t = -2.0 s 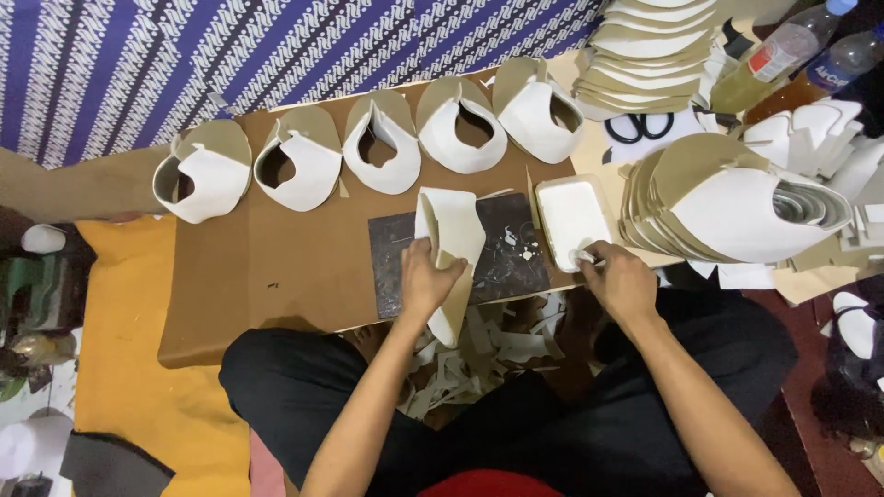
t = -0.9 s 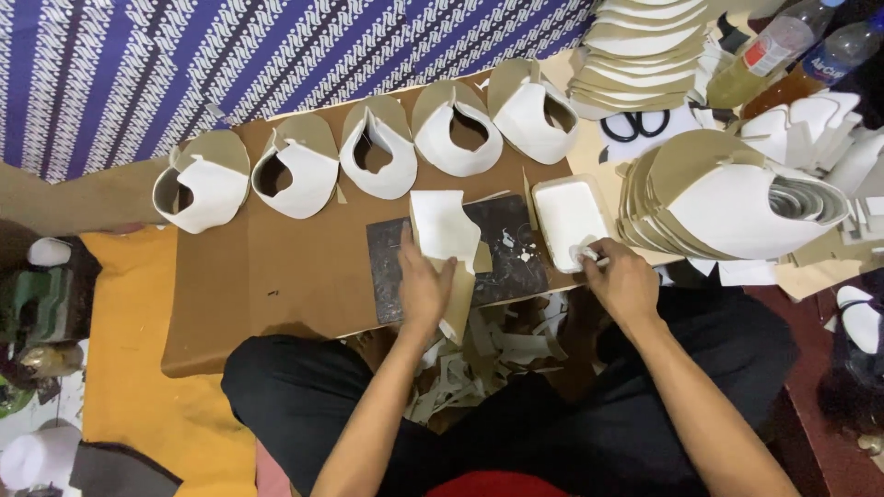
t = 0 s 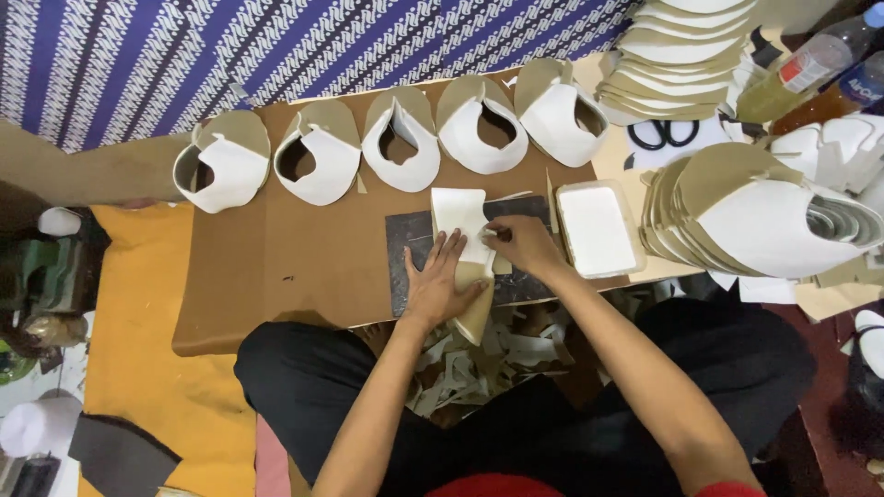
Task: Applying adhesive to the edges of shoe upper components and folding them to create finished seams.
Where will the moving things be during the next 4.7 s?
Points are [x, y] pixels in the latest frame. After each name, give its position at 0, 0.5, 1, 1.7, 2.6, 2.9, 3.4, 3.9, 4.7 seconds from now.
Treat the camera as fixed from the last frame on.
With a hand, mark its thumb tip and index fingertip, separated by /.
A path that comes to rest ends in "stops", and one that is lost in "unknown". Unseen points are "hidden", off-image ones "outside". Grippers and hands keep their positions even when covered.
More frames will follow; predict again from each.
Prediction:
small glue sponge: [489, 233] [482, 256] [485, 269] [490, 247] [455, 231] [446, 232] hidden hidden [443, 212]
left hand: [480, 286]/[467, 237] [481, 296]/[463, 237] [480, 298]/[461, 238] [481, 299]/[460, 238] [482, 301]/[447, 266] [482, 297]/[454, 274] [477, 300]/[457, 272] stops
right hand: [488, 238]/[487, 226] [484, 262]/[478, 252] [490, 277]/[486, 263] [490, 253]/[490, 241] [456, 233]/[452, 228] [447, 237]/[444, 230] [434, 244]/[427, 248] [433, 239]/[435, 250] [445, 215]/[444, 213]

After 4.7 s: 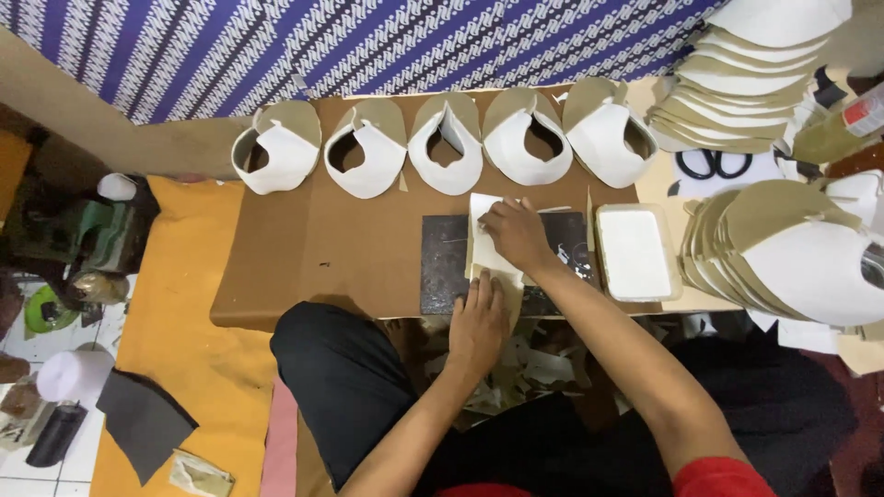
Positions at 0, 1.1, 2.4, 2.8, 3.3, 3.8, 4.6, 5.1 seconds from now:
small glue sponge: [482, 222] [509, 207] [527, 264] [544, 228] [533, 225] [540, 237] [491, 257] [479, 262]
right hand: [484, 225]/[483, 223] [509, 207]/[511, 201] [527, 268]/[527, 260] [547, 232]/[548, 225] [534, 225]/[538, 221] [543, 242]/[543, 236] [494, 262]/[491, 258] [485, 268]/[478, 261]

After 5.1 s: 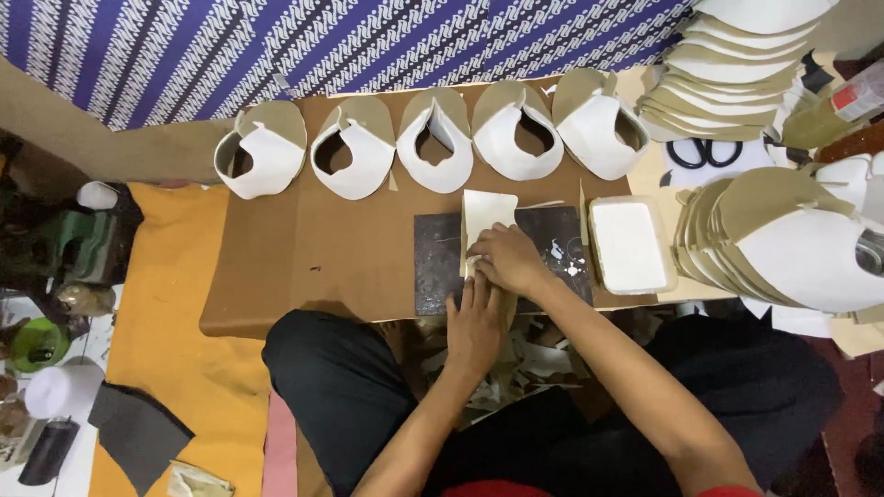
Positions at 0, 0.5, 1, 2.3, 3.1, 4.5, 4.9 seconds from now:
small glue sponge: [474, 260] [479, 236] [525, 195] [512, 276] [526, 227] [520, 196] [519, 196]
right hand: [480, 265]/[472, 258] [480, 240]/[480, 232] [525, 200]/[526, 189] [523, 283]/[515, 273] [526, 233]/[530, 223] [522, 194]/[526, 192] [519, 195]/[520, 190]

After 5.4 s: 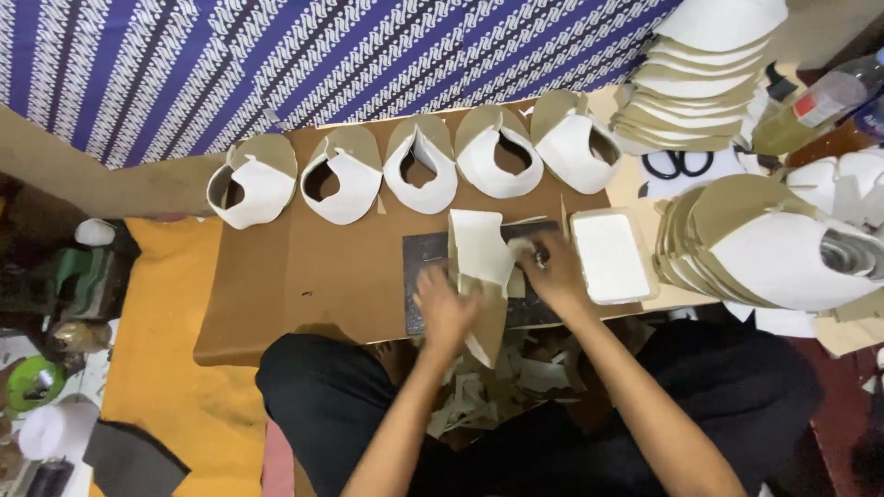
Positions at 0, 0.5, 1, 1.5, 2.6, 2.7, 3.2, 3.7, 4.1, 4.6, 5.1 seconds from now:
white and tan shoe upper: [481, 276] [476, 245] [495, 263] [513, 243] [587, 123] [587, 113] [584, 128] [586, 135] [606, 126] stops
small glue sponge: [521, 248] [548, 263] [539, 255] [573, 239] [632, 80] [633, 69] [616, 88] [629, 71] [656, 117] [564, 267] [570, 261]
white and tan shoe upper: [778, 247] [778, 247] [778, 247] [778, 247] [778, 247] [778, 247] [778, 247] [778, 247] [778, 247] [778, 247] [811, 268]
left hand: [478, 290]/[447, 270] [455, 194]/[456, 200] [489, 311]/[497, 305] [465, 253]/[479, 246] [554, 103]/[527, 121] [552, 91]/[529, 104] [558, 107]/[527, 129] [564, 116]/[531, 125] [591, 169]/[586, 164] [692, 236]/[675, 251] [883, 312]/outside
right hand: [523, 251]/[528, 243] [553, 261]/[549, 259] [535, 248]/[545, 265] [586, 241]/[568, 233] [635, 74]/[628, 86] [639, 62]/[632, 70] [615, 84]/[619, 90] [629, 69]/[632, 64] [650, 114]/[660, 107] [561, 265]/[568, 251] [570, 267]/[575, 255]

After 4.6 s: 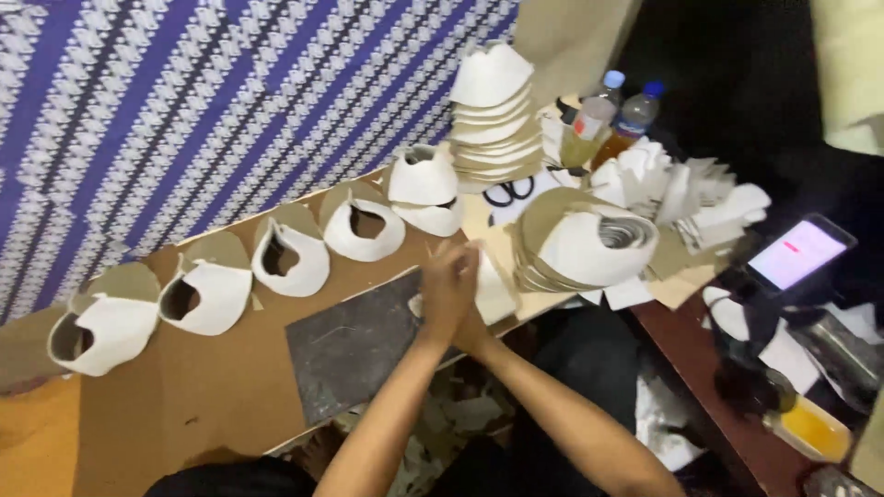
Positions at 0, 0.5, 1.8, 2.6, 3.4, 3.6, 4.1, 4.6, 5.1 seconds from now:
small glue sponge: [417, 304] [411, 299] [427, 287] [401, 308] [383, 342] [390, 337] [388, 330] [389, 332] [394, 325]
white and tan shoe upper: [586, 240] [590, 245] [595, 201] [326, 346] [343, 343] [349, 345] [349, 344] [345, 347] [353, 350]
left hand: [482, 250]/[477, 266] [624, 264]/[623, 249] [592, 173]/[595, 163] [389, 365]/[392, 344] [329, 340]/[343, 334] [338, 347]/[352, 344] [340, 346]/[354, 343] [332, 342]/[341, 343] [348, 349]/[339, 346]
right hand: [414, 303]/[417, 288] [411, 304]/[414, 292] [434, 288]/[441, 279] [403, 299]/[397, 302] [377, 345]/[379, 344] [385, 344]/[391, 334] [382, 335]/[386, 325] [381, 335]/[386, 330] [397, 325]/[402, 314]

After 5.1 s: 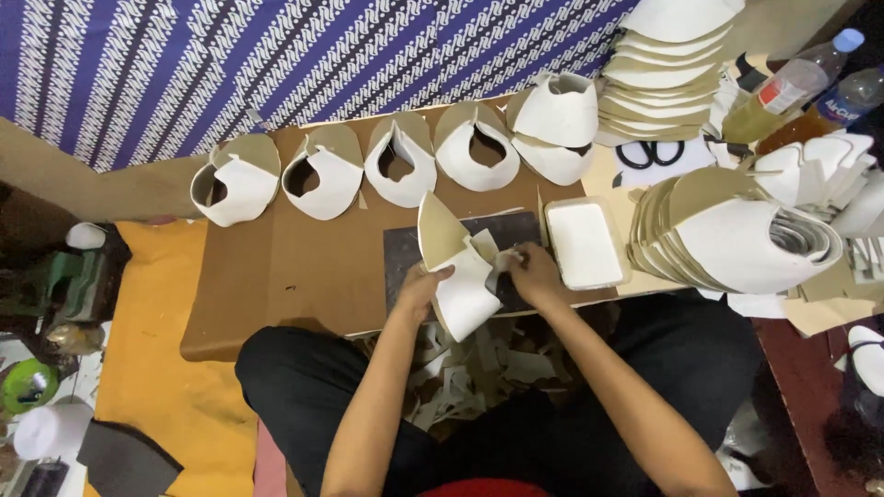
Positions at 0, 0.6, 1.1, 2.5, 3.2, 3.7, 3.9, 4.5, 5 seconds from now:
small glue sponge: [507, 258] [487, 285] [484, 287] [486, 288] [581, 213] [581, 213] [590, 228] [522, 250] [487, 240]
white and tan shoe upper: [454, 271] [462, 262] [468, 268] [472, 260] [468, 257] [467, 259] [465, 254] stops
left hand: [454, 267]/[444, 262] [452, 249]/[426, 235] [456, 252]/[479, 226] [474, 229]/[478, 217] [487, 277]/[483, 246] [490, 311]/[474, 246] [485, 307]/[472, 256] [484, 306]/[472, 271] [488, 307]/[475, 273]
right hand: [512, 259]/[517, 251] [483, 283]/[492, 278] [486, 284]/[493, 280] [487, 283]/[497, 282] [589, 219]/[587, 208] [585, 218]/[585, 209] [592, 241]/[598, 231] [525, 256]/[530, 243] [484, 245]/[488, 241]

